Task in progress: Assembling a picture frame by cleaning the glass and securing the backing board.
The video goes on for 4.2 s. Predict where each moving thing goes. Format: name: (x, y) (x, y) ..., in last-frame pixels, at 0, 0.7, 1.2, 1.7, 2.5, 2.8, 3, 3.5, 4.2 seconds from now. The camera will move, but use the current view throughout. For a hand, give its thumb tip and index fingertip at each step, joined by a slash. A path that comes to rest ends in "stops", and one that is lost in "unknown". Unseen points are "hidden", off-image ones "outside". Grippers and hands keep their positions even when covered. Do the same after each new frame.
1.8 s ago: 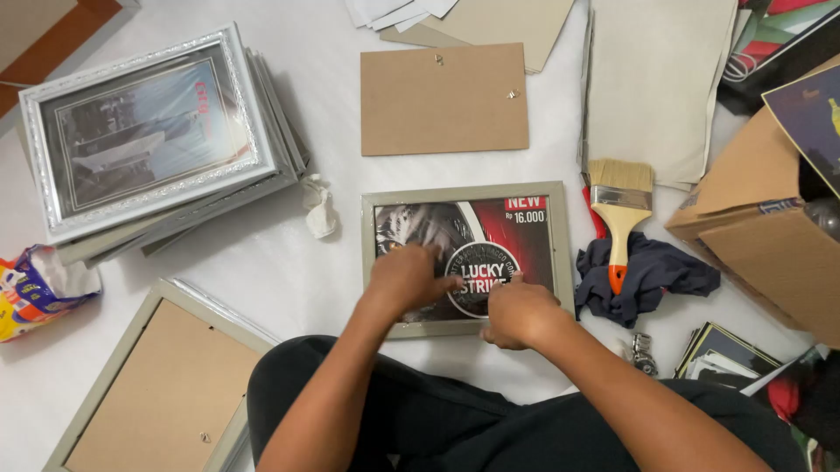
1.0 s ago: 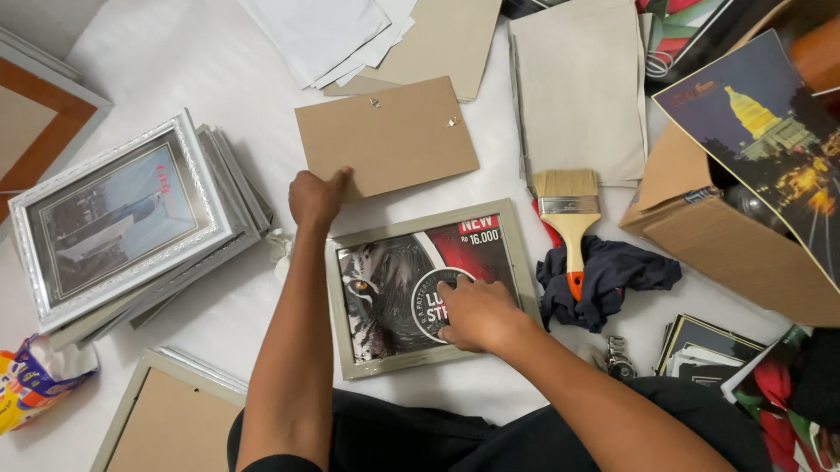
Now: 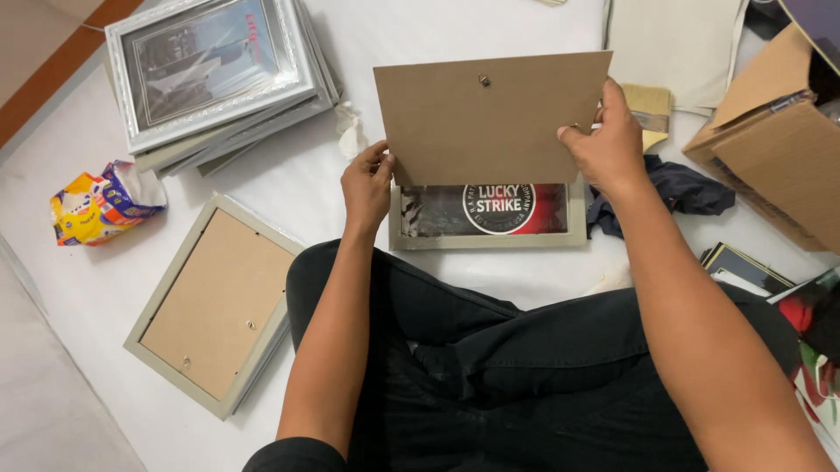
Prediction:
brown backing board with metal hangers: (488, 121) (490, 123) (491, 129) (492, 133) (490, 136) (490, 136) (488, 139) (487, 166) (487, 170)
left hand: (390, 159)/(390, 144) (398, 159)/(398, 146) (399, 162)/(402, 156) (405, 166)/(402, 158) (409, 176)/(405, 166) (408, 176)/(402, 175) (407, 179)/(402, 178) (418, 190)/(401, 190) (411, 182)/(395, 166)
right hand: (570, 136)/(592, 79) (559, 140)/(602, 96) (553, 146)/(592, 102) (561, 153)/(590, 113) (574, 164)/(587, 120) (568, 166)/(586, 128) (568, 169)/(585, 138) (577, 184)/(588, 168) (545, 159)/(569, 115)

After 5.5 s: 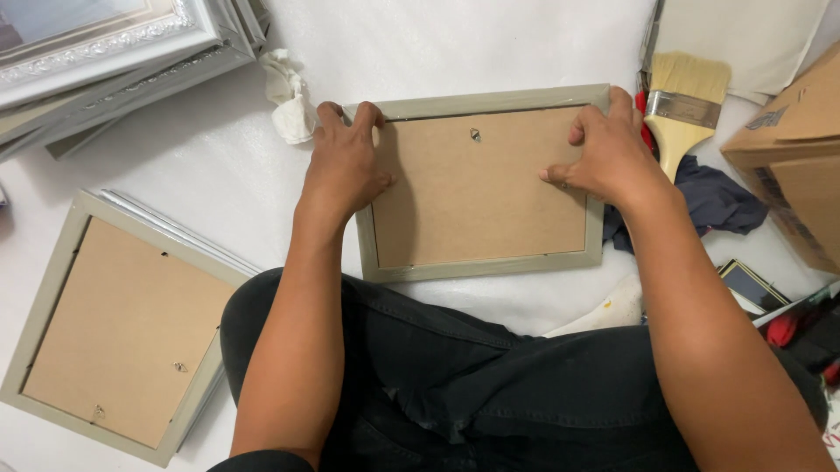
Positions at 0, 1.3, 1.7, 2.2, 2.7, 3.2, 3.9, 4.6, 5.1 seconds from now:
brown backing board with metal hangers: (479, 187) (495, 175) (500, 152) (506, 160) (480, 158) stops
small grey-green picture frame: (479, 186) (498, 192) (503, 167) (508, 169) (480, 158) stops
left hand: (388, 180)/(373, 129) (421, 264)/(389, 230) (436, 262)/(411, 226) (448, 303)/(437, 278) (447, 363)/(414, 289) (348, 204)/(328, 212) (337, 170)/(352, 166) (347, 173)/(352, 161) (351, 179)/(351, 166)
right hand: (544, 180)/(578, 146) (541, 269)/(584, 214) (525, 292)/(543, 247) (507, 298)/(528, 256) (511, 286)/(520, 233) (619, 175)/(613, 153) (624, 170)/(603, 144) (611, 147)/(602, 136) (591, 157)/(594, 146)

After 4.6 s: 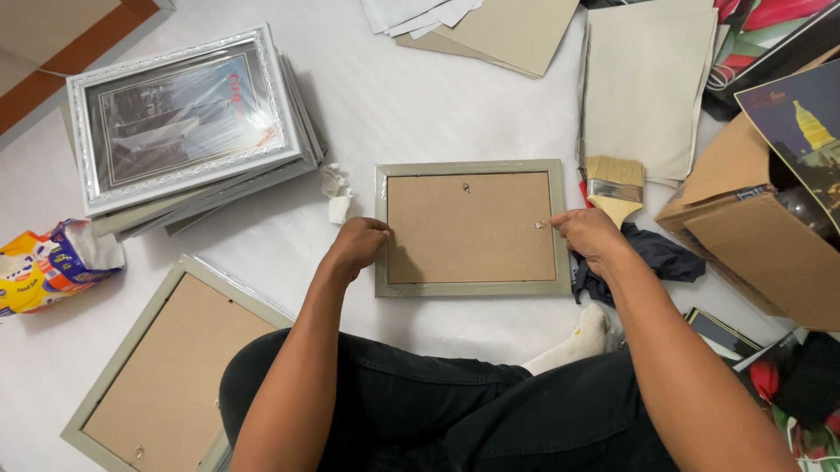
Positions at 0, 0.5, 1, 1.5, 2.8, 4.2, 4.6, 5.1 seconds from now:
wide paintbrush with orange-tipped handle: (614, 201) (614, 201) (618, 194) (498, 198) (512, 259) (399, 173) (493, 177) (592, 167)
left hand: (386, 237)/(388, 233) (389, 242)/(388, 236) (391, 248)/(364, 219) (390, 257)/(369, 228) (397, 257)/(371, 226) (414, 247)/(356, 205) stops
right hand: (564, 221)/(560, 215) (553, 228)/(557, 223) (600, 221)/(623, 206) (505, 240)/(510, 187) (525, 250)/(520, 246) (412, 155)/(413, 161) (511, 160)/(514, 161) (617, 156)/(616, 161)

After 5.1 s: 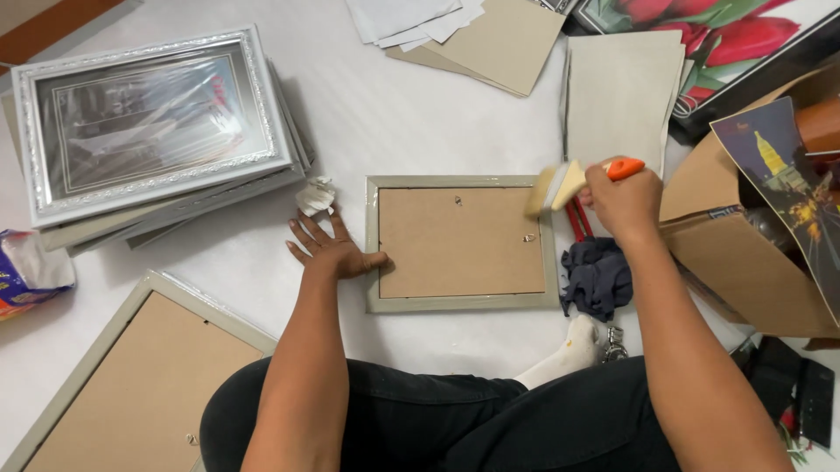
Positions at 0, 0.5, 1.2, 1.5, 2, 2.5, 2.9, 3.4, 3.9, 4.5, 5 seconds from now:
wide paintbrush with orange-tipped handle: (568, 185) (572, 207) (535, 191) (483, 280) (418, 289) (378, 303) (395, 207) (424, 182) (521, 213) (546, 246) (431, 281)
right hand: (591, 176)/(589, 180) (590, 195)/(587, 196) (553, 220)/(544, 195) (509, 284)/(496, 280) (441, 291)/(430, 285) (403, 317)/(395, 308) (414, 205)/(401, 201) (445, 169)/(449, 172) (549, 201)/(544, 195) (570, 243)/(559, 239) (450, 284)/(441, 281)

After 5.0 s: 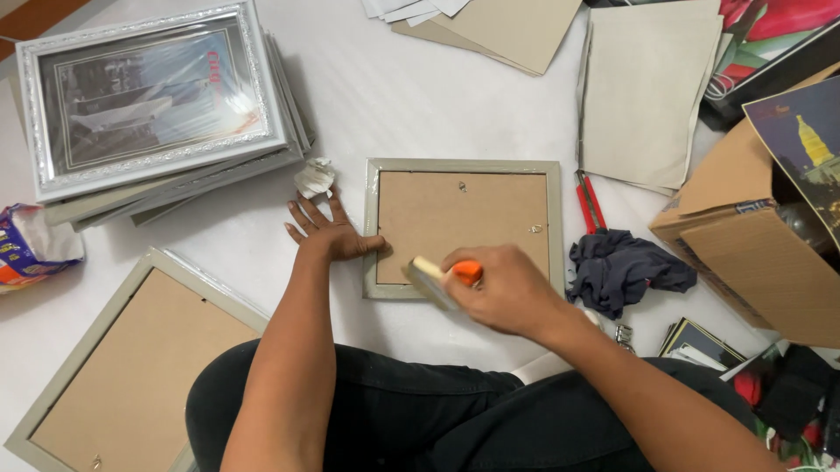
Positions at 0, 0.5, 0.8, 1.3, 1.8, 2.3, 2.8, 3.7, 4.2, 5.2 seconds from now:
wide paintbrush with orange-tipped handle: (432, 277) (379, 293) (384, 295) (429, 172) (501, 216) (505, 221) (529, 233) (435, 213) (551, 203) (586, 173)
right hand: (452, 282)/(443, 277) (414, 307)/(401, 293) (414, 318)/(411, 310) (460, 172)/(453, 161) (532, 219)/(524, 204) (521, 244)/(515, 230) (528, 249)/(536, 246) (444, 225)/(446, 220) (579, 194)/(588, 205) (605, 179)/(604, 165)

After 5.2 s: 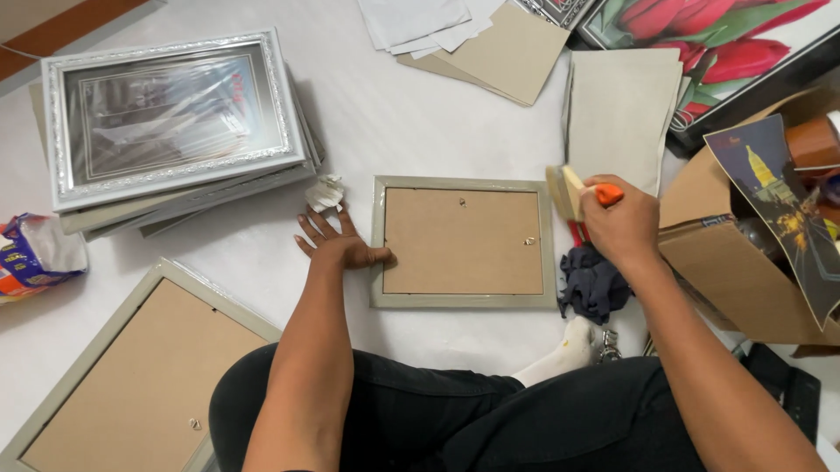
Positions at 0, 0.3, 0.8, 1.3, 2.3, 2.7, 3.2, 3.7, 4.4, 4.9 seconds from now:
wide paintbrush with orange-tipped handle: (572, 191) (507, 287) (421, 289) (441, 298) (623, 273) (616, 270) stops
left hand: (398, 252)/(339, 207) (397, 251)/(336, 209) (397, 251)/(338, 209) (394, 251)/(335, 208) (384, 259)/(326, 208) (370, 274)/(369, 234) (377, 260)/(367, 243) (378, 262)/(377, 255) (373, 246)/(356, 243) (365, 237)/(353, 237)
right hand: (588, 198)/(586, 186) (535, 302)/(522, 287) (446, 301)/(439, 288) (470, 285)/(462, 280) (563, 232)/(579, 209) (555, 250)/(540, 233) (548, 255)/(529, 236) (544, 259)/(524, 237) (536, 245)/(537, 227) (526, 240)/(533, 232)

